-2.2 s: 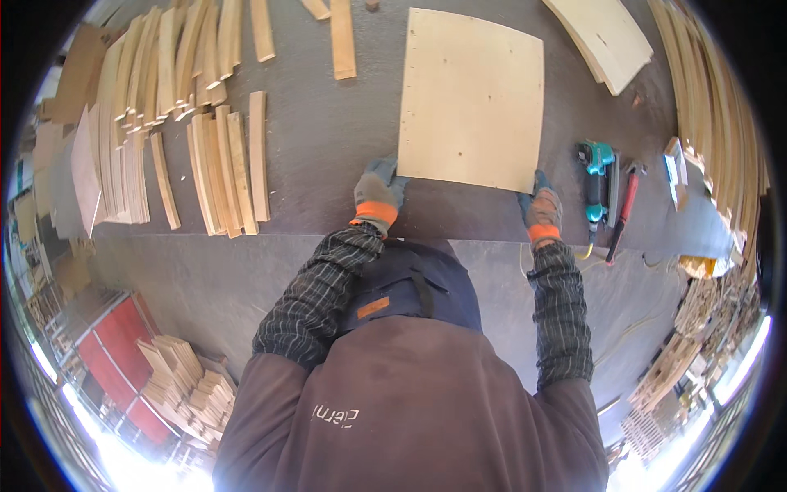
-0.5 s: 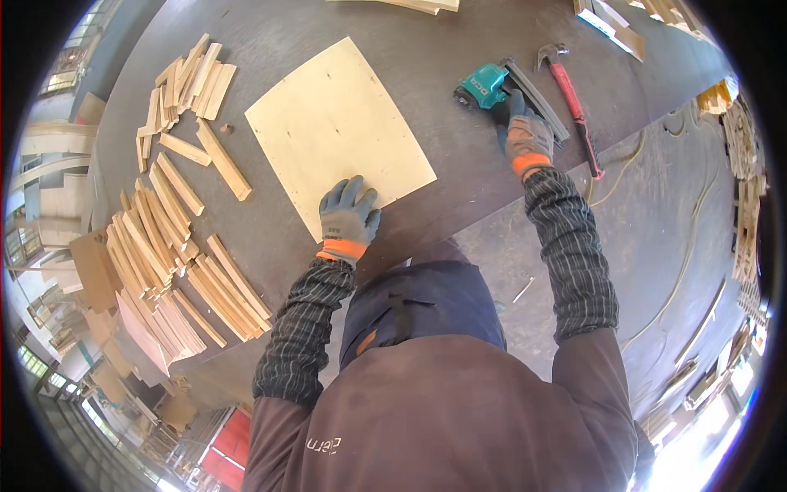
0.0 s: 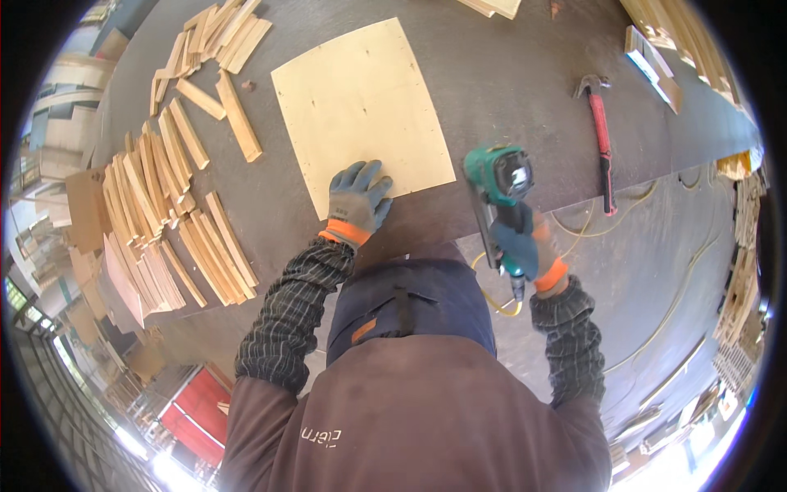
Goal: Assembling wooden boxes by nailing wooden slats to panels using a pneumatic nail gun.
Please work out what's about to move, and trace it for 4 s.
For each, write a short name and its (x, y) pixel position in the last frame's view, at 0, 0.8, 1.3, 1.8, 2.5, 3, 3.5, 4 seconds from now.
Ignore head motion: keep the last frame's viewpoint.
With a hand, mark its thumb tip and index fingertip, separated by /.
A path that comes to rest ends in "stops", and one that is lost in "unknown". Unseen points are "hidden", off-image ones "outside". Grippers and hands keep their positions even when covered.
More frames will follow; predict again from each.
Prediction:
square plywood panel: (363, 113) (363, 113) (363, 113) (363, 113) (363, 113) (363, 113) (361, 119) (409, 47)
teal pneumatic nail gun: (502, 207) (466, 230) (348, 233) (377, 228) (467, 210) (517, 153) (548, 135) (548, 135)
left hand: (387, 200)/(388, 181) (374, 207)/(372, 181) (334, 217)/(327, 202) (334, 218)/(330, 200) (333, 219)/(325, 201) (328, 218)/(320, 199) (325, 186)/(319, 185) (299, 153)/(313, 145)
right hand: (500, 228)/(495, 214) (465, 253)/(464, 249) (357, 253)/(358, 241) (384, 249)/(384, 237) (471, 230)/(464, 213) (522, 180)/(523, 166) (423, 176)/(459, 146) (511, 97)/(508, 108)

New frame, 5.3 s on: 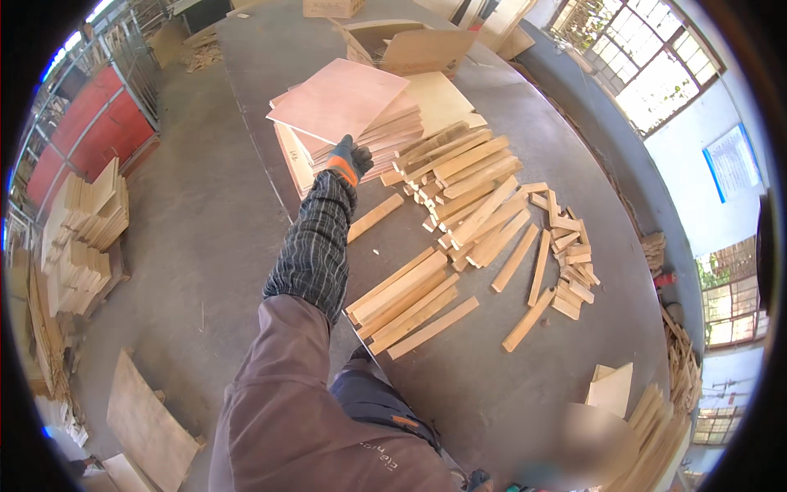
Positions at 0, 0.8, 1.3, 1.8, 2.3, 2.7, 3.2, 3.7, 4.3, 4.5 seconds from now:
knotted plywood panel: (337, 100) (587, 287) (538, 412) (521, 406) (524, 404) (532, 398) (539, 392) (531, 389) (531, 384) (531, 382)
wooden slat: (515, 257) (515, 257) (515, 257) (515, 257) (517, 248) (506, 339) (485, 417) hidden hidden hidden
left hand: (351, 135)/(360, 144) (475, 317)/(470, 311) (453, 410)/(452, 404) (471, 344)/(468, 329) (500, 277)/(488, 264) (457, 352)/(465, 338) (450, 398)/(463, 390) (459, 382)/(467, 368) (465, 375)/(474, 366) (472, 374)/(478, 365)
right hand: (498, 448)/(500, 444) (521, 411)/(546, 384) (512, 456)/(515, 446) (497, 452)/(496, 442) (505, 460)/(503, 451) (510, 451)/(508, 442) (512, 438)/(507, 432) (499, 444)/(507, 443) (502, 435)/(512, 432) (500, 433)/(503, 433)

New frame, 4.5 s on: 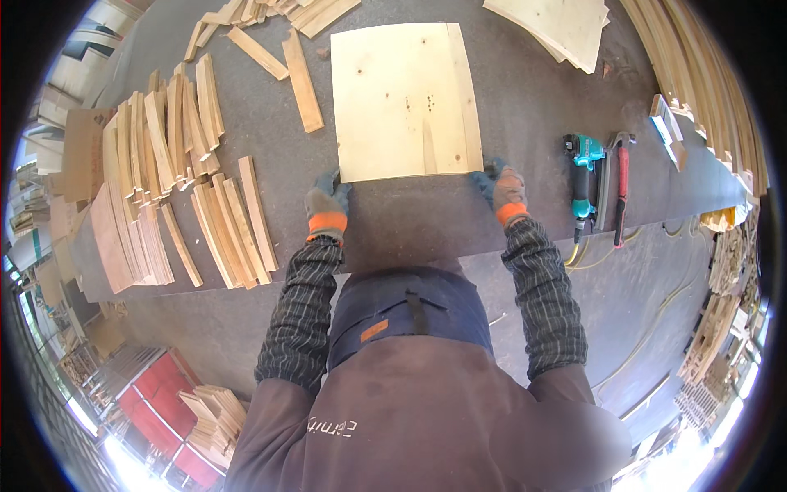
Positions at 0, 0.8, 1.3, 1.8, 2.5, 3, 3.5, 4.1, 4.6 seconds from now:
teal pneumatic nail gun: (585, 175) (585, 175) (585, 175) (585, 175) (549, 195) (520, 194) (498, 193) (377, 187) (423, 185)
left hand: (345, 183)/(339, 170) (347, 184)/(340, 178) (356, 184)/(344, 170) (438, 177)/(440, 158) (441, 178)/(441, 160) (440, 179)/(443, 160) (403, 184)/(399, 162) (360, 182)/(357, 165) (360, 185)/(356, 166)
right hand: (473, 172)/(486, 162) (490, 177)/(491, 176) (490, 179)/(492, 177) (537, 172)/(545, 164) (544, 203)/(542, 199) (519, 203)/(510, 194) (498, 206)/(493, 200) (392, 198)/(394, 192) (436, 198)/(435, 191)

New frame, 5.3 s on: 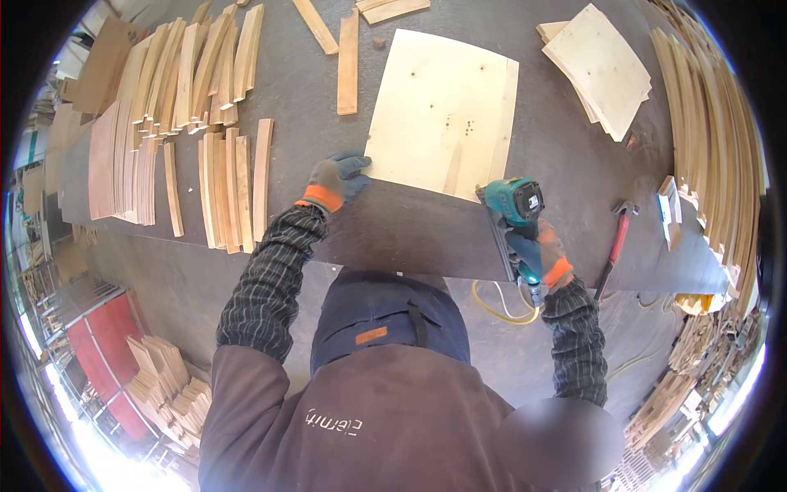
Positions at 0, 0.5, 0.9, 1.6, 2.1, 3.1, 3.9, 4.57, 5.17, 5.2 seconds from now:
teal pneumatic nail gun: (514, 226) (524, 233) (576, 223) (553, 235) stops
knotted plywood panel: (445, 113) (445, 113) (445, 113) (445, 113) (451, 129) (429, 147) stops
wooden slat: (262, 180) (262, 180) (262, 180) (299, 182) (380, 147) (381, 162) (381, 162) (378, 161) stops
left hand: (367, 177)/(370, 160) (362, 178)/(363, 162) (389, 214)/(387, 197) (308, 211)/(302, 201) (396, 182)/(408, 175) (385, 183)/(409, 186) (384, 187)/(410, 188) (383, 185)/(406, 185) (377, 190)/(400, 190) (373, 189)/(397, 188)
right hand: (512, 236)/(511, 232) (532, 235)/(526, 231) (572, 230)/(577, 234) (501, 231)/(519, 201) (434, 214)/(445, 169) (424, 234)/(428, 196) stops

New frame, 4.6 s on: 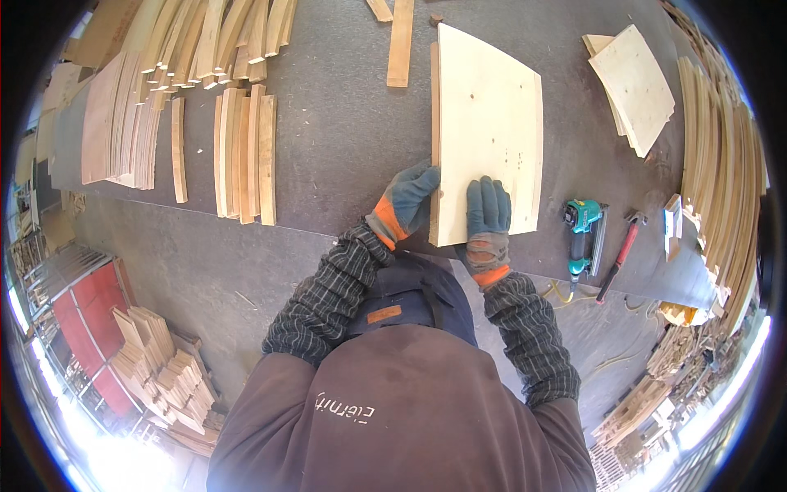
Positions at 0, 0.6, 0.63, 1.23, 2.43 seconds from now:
teal pneumatic nail gun: (584, 235) (584, 235) (584, 235) (584, 229) (484, 253)
left hand: (436, 166)/(454, 169) (428, 171)/(446, 173) (424, 169)/(444, 171) (450, 176)/(445, 173) (443, 180)/(443, 186)
right hand: (467, 217)/(474, 184) (467, 220)/(472, 187) (467, 220)/(472, 187) (570, 250)/(582, 246) (486, 273)/(482, 268)

